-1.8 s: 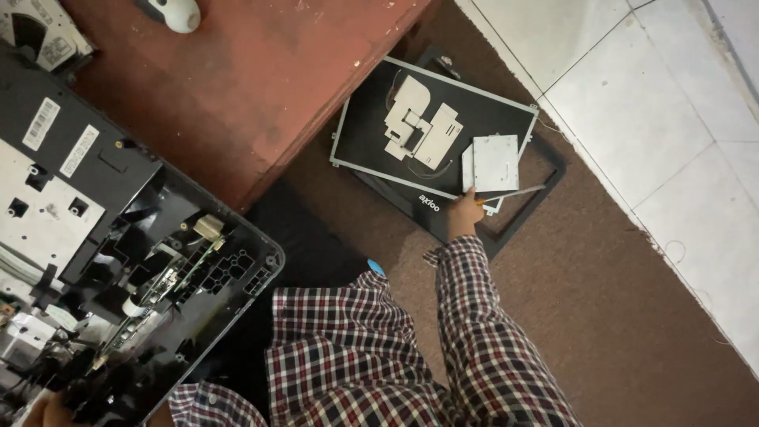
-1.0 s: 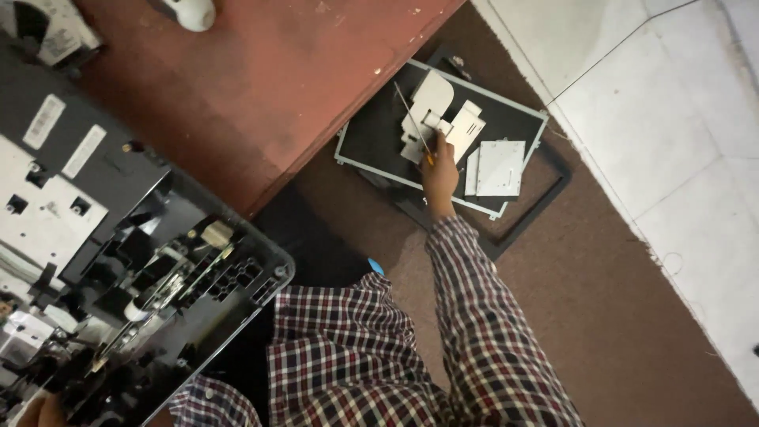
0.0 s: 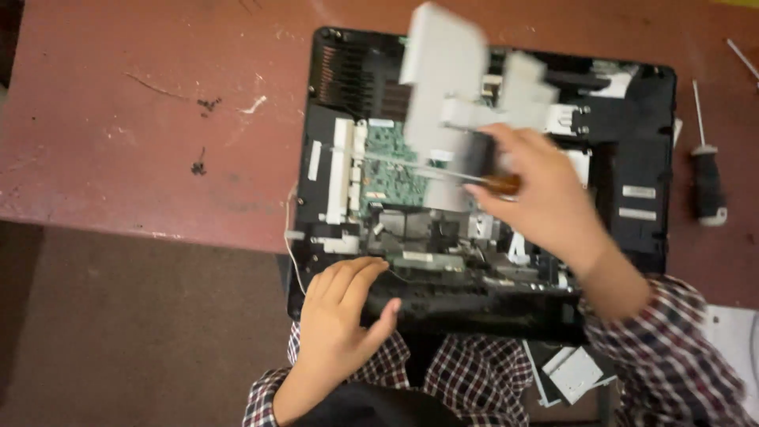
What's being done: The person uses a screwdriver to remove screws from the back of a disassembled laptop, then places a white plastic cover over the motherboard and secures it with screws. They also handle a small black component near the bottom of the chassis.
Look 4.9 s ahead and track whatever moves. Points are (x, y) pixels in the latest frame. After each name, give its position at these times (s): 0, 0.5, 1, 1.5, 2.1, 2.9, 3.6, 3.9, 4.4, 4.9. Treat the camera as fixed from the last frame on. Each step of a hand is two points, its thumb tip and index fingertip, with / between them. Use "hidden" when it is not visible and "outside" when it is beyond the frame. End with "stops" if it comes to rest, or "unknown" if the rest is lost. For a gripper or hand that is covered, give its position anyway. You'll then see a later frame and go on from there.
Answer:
orange-handled screwdriver: (463, 178) (504, 153) (449, 154) (414, 166) (424, 154) (420, 155) (513, 172) (579, 185) (559, 186) (506, 213)
white motherboard cover plate: (468, 113) (515, 107) (441, 130) (419, 137) (424, 134) stops
left hand: (397, 297)/(385, 266) (371, 270)/(366, 250) (374, 269)/(366, 248) (371, 269)/(364, 249) (396, 209)/(399, 185) (417, 189)/(427, 143) (425, 185)/(437, 144) stops
right hand: (474, 193)/(471, 129) (504, 160)/(506, 127) (459, 180)/(452, 142) (424, 186)/(425, 147) (432, 185)/(431, 142) (426, 188)/(429, 142) unknown

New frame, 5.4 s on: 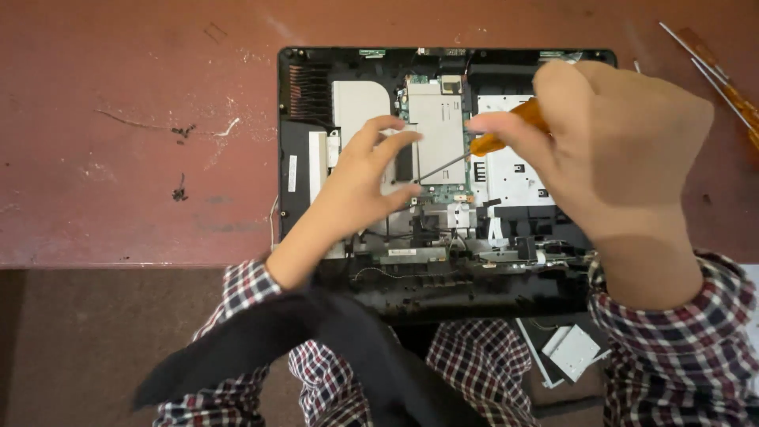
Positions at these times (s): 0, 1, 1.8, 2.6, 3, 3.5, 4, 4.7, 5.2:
orange-handled screwdriver: (492, 141) (465, 163) (450, 171) (457, 175) (452, 169) (455, 166) (461, 154) (436, 156) (436, 152)
left hand: (419, 189)/(420, 137) (450, 176)/(484, 128) (428, 178)/(462, 162) (449, 185)/(464, 160) (435, 167)/(461, 161) (435, 170)/(469, 162) (451, 159)/(455, 162) (411, 159)/(426, 161) (413, 156)/(427, 157)
right hand: (463, 119)/(574, 141) (520, 177)/(496, 151) (467, 215)/(481, 153) (445, 180)/(505, 174) (520, 174)/(472, 144) (496, 180)/(472, 133) (451, 172)/(467, 113) (440, 173)/(444, 150) (444, 167)/(442, 145)

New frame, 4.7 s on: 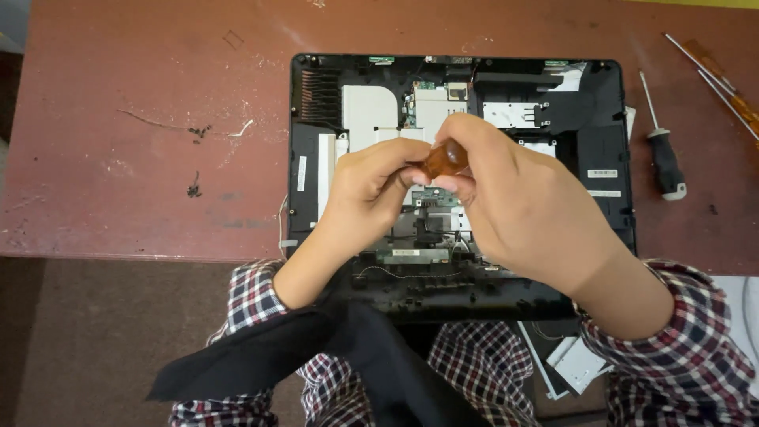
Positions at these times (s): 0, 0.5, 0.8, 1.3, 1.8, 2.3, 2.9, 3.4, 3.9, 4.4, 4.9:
orange-handled screwdriver: (441, 161) (441, 157) (437, 174) (435, 203) (439, 204) (463, 174) (457, 158) (441, 172) (427, 169) (418, 166) (424, 168)
left hand: (418, 164)/(432, 166) (420, 161)/(433, 162) (411, 176)/(434, 169) (427, 192)/(427, 193) (431, 200)/(432, 198) (416, 187)/(424, 186) (402, 177)/(416, 180) (422, 186)/(418, 172) (401, 169)/(414, 166) (401, 167)/(407, 174) (413, 174)/(414, 160)
right hand: (445, 178)/(449, 156) (449, 173)/(448, 151) (456, 185)/(444, 173) (470, 219)/(430, 206) (437, 217)/(445, 206) (476, 172)/(468, 156) (468, 149)/(467, 128) (435, 173)/(459, 175) (438, 164)/(438, 149) (426, 180)/(417, 129) (371, 160)/(461, 159)

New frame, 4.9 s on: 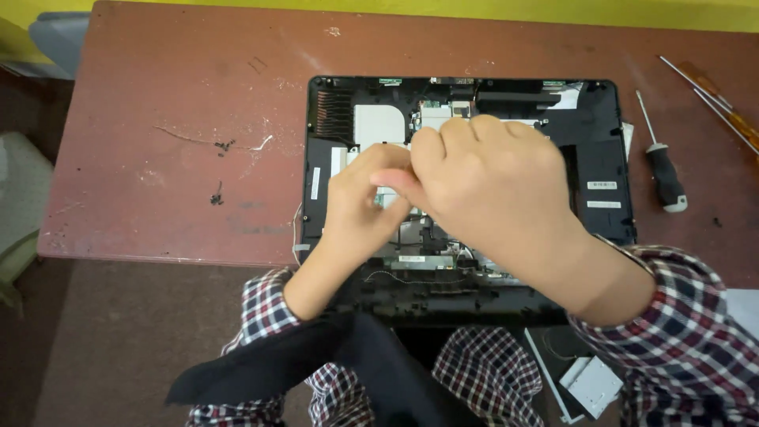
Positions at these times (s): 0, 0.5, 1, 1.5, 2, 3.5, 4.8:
orange-handled screwdriver: (424, 179) (430, 180) (435, 186) hidden hidden (518, 151) (431, 56)
left hand: (415, 185)/(415, 172) (428, 199)/(430, 160) (429, 200)/(430, 159) (417, 177)/(427, 181) (420, 175)/(427, 182) (397, 190)/(414, 174) (399, 196)/(417, 177)
right hand: (377, 171)/(456, 170) (398, 160)/(479, 166) (417, 154)/(460, 174) (452, 171)/(434, 167) (481, 177)/(420, 163) (504, 139)/(494, 152) (440, 72)/(441, 14)

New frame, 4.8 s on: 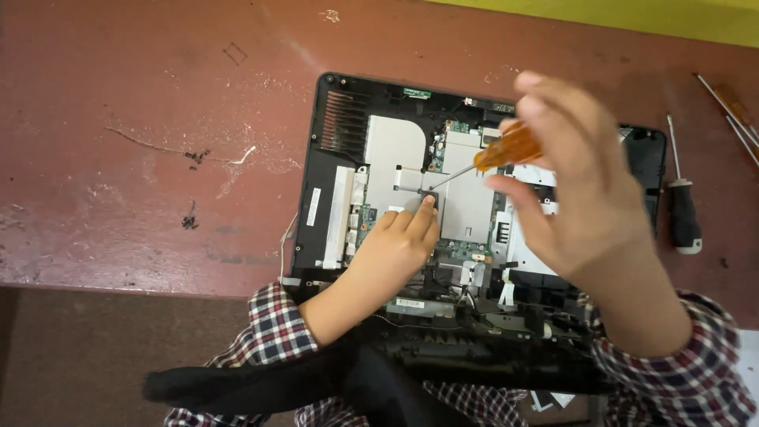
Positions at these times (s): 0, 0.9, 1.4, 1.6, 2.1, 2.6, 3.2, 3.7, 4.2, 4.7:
orange-handled screwdriver: (492, 155) (479, 157) (508, 139) (504, 165) (501, 155) (483, 185) (489, 183) (495, 182) (491, 185) (482, 170)
left hand: (407, 232)/(431, 215) (479, 175)/(474, 150) (497, 158)/(513, 163) (493, 161)/(513, 166) (486, 170)/(500, 189) (502, 199)/(506, 173) (501, 205)/(487, 193) (499, 198)/(486, 164) (470, 190)/(487, 151) (464, 181)/(496, 133)
right hand: (499, 169)/(524, 110) (538, 148)/(495, 140) (496, 133)/(550, 142) (621, 186)/(538, 160) (489, 171)/(539, 164) (475, 163)/(552, 179) (456, 176)/(542, 172) (473, 146)/(559, 162) (468, 143)/(548, 159) (481, 168)/(525, 168)

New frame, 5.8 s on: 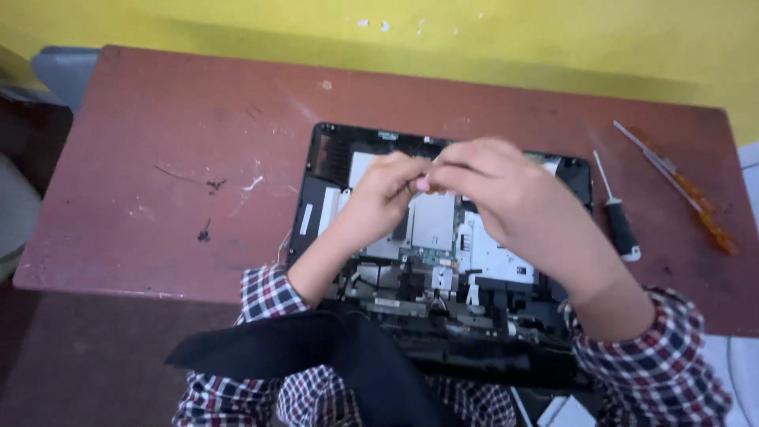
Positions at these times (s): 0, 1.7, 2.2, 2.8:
orange-handled screwdriver: (435, 185) (511, 368) (543, 371) outside
thin wire cable: hidden (528, 327) (563, 363) (623, 386)
right hand: (467, 186)/(437, 170) (512, 383)/(513, 374) (535, 379)/(532, 379) outside

